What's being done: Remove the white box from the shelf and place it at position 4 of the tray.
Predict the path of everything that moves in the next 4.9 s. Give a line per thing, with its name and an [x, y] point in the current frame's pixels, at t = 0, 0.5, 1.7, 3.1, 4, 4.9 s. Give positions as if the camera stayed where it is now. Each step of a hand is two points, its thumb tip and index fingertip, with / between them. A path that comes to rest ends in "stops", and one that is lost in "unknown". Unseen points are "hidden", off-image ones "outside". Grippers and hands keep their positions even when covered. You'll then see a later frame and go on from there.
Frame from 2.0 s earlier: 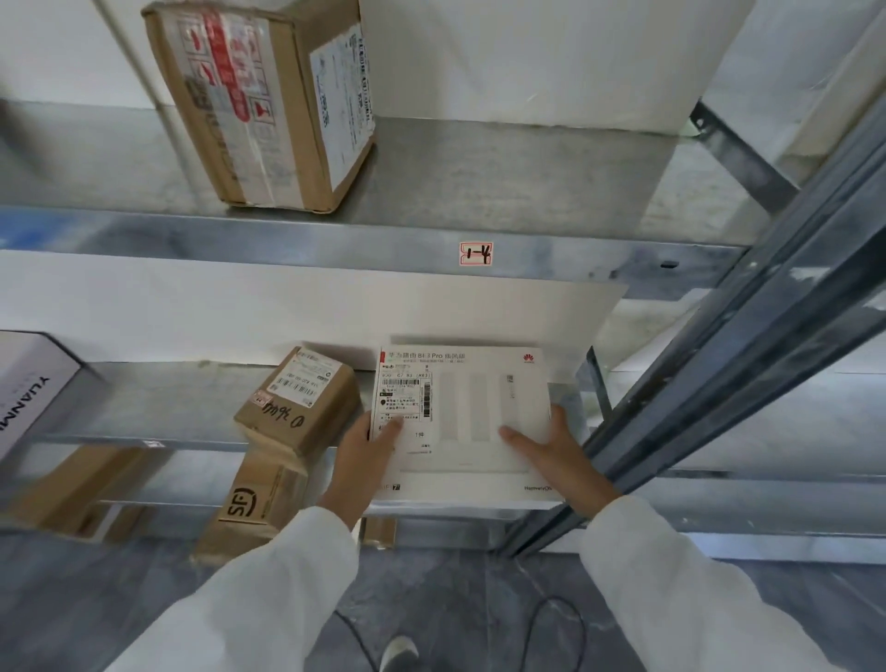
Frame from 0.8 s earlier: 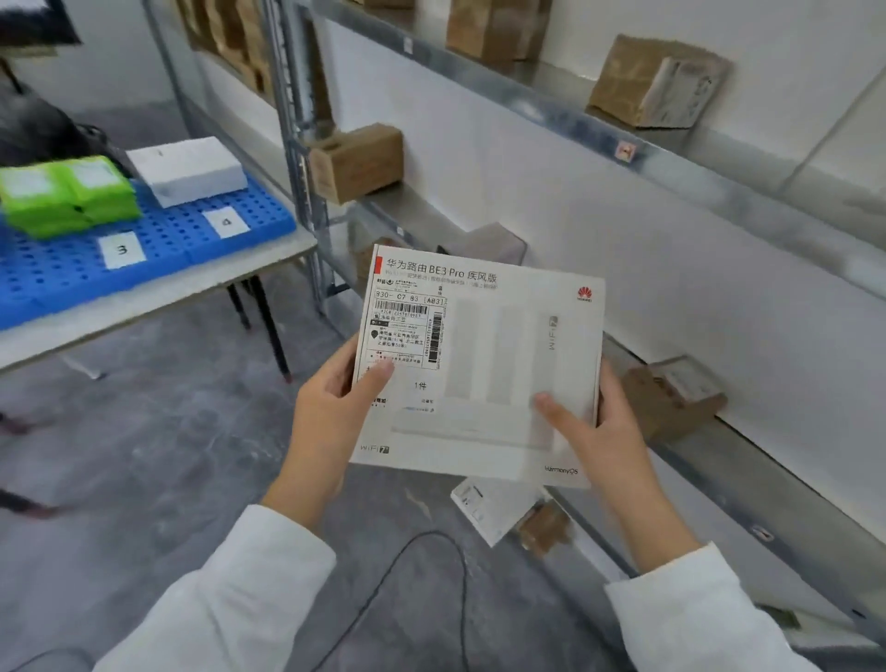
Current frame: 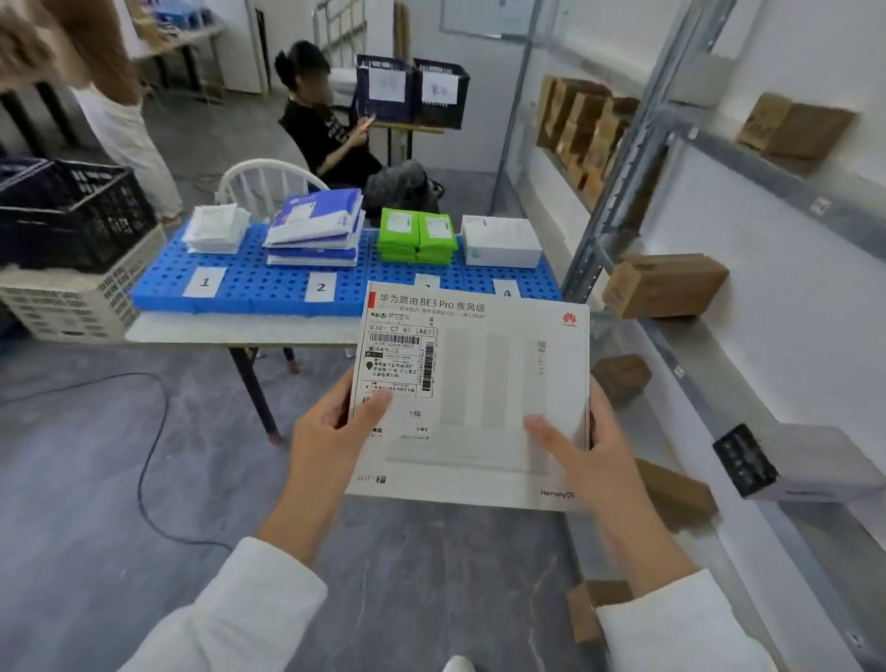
white Huawei router box: [471, 395] [550, 281] [443, 200] [516, 173] [504, 213] [503, 211]
left hand: [387, 392]/[387, 361] [492, 276]/[486, 255] [399, 201]/[397, 188] [483, 174]/[481, 170] [479, 209]/[479, 206] [521, 189]/[526, 176]
right hand: [531, 411]/[569, 366] [595, 293]/[619, 263] [476, 205]/[502, 186] [535, 172]/[546, 170] [522, 209]/[530, 214] [548, 187]/[563, 182]

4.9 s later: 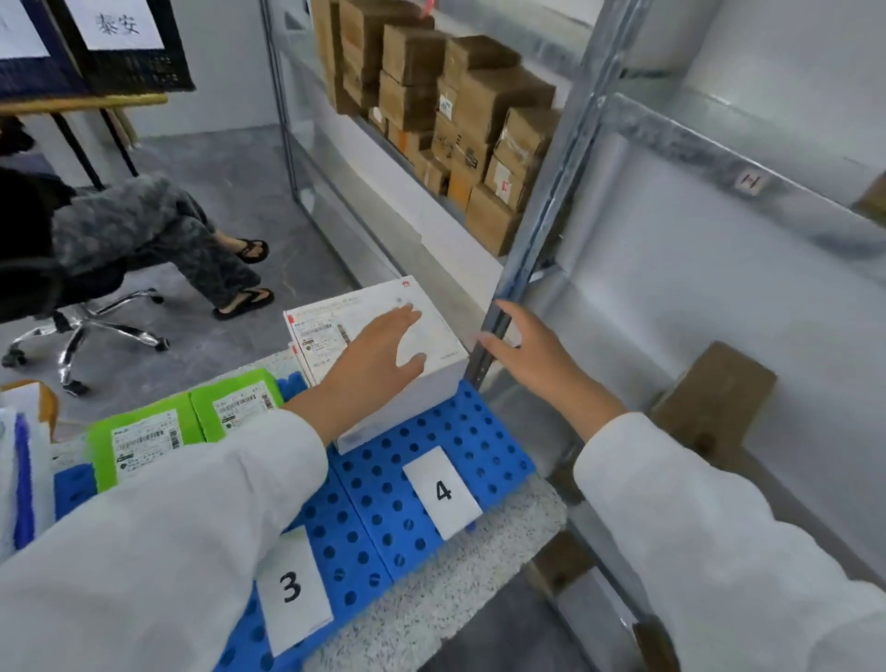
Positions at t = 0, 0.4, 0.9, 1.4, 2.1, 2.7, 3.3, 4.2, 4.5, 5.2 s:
left hand: [424, 351]/[417, 306] [668, 515]/[660, 428] outside outside unknown
right hand: [479, 331]/[495, 297] [753, 493]/[774, 439] outside outside unknown

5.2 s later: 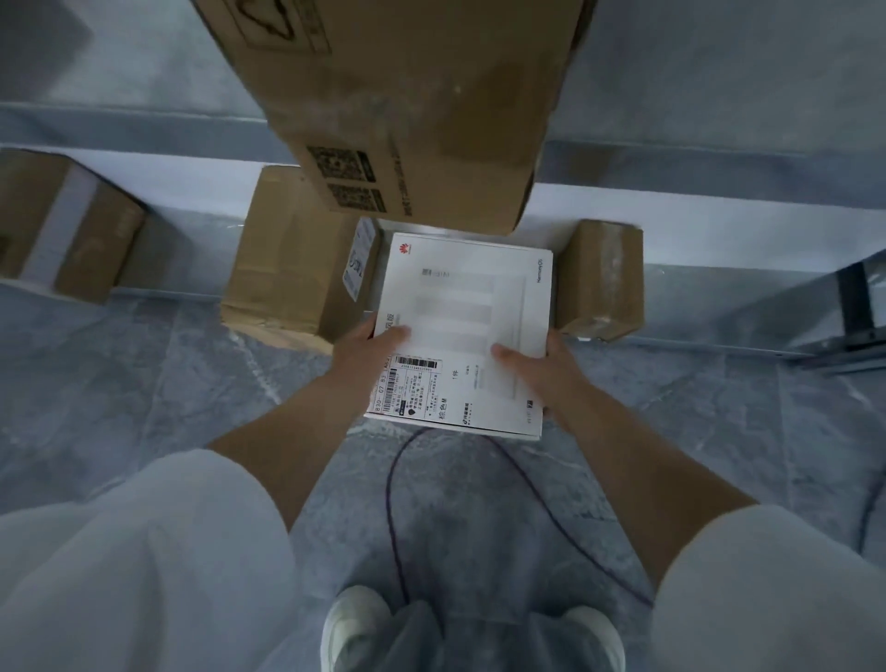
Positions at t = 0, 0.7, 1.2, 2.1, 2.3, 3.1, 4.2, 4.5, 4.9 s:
white Huawei router box: [461, 335] outside hidden hidden hidden hidden hidden hidden hidden
left hand: [410, 331]/[409, 316] outside/[150, 669] unknown
right hand: [490, 344]/[522, 331] outside/[587, 594] unknown

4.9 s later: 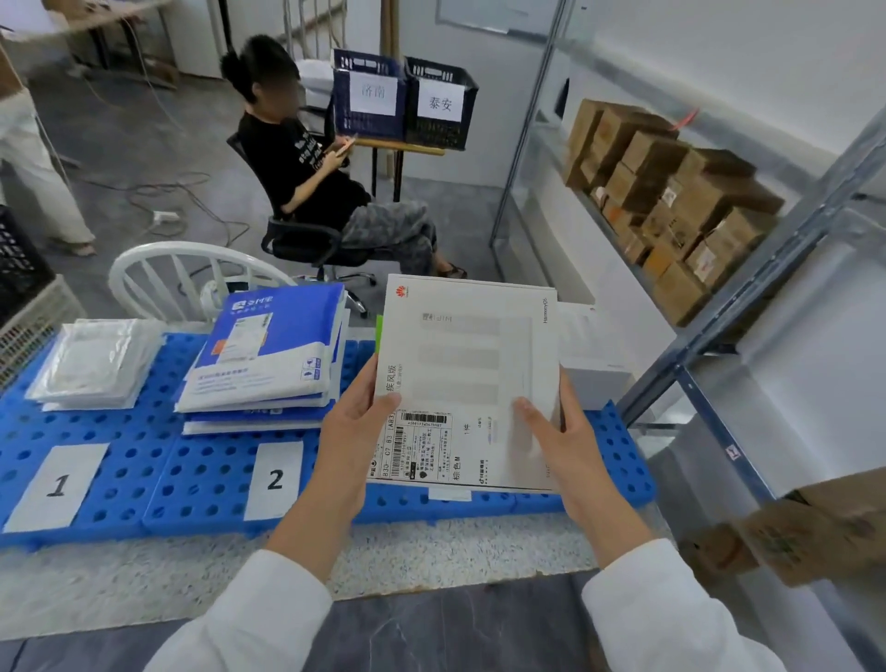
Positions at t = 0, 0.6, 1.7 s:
white Huawei router box: [465, 382] [530, 299] [579, 312]
left hand: [399, 395]/[391, 349] [477, 305]/[476, 266] [548, 311]/[547, 285]
right hand: [519, 395]/[550, 358] [570, 311]/[592, 285] [604, 314]/[612, 301]

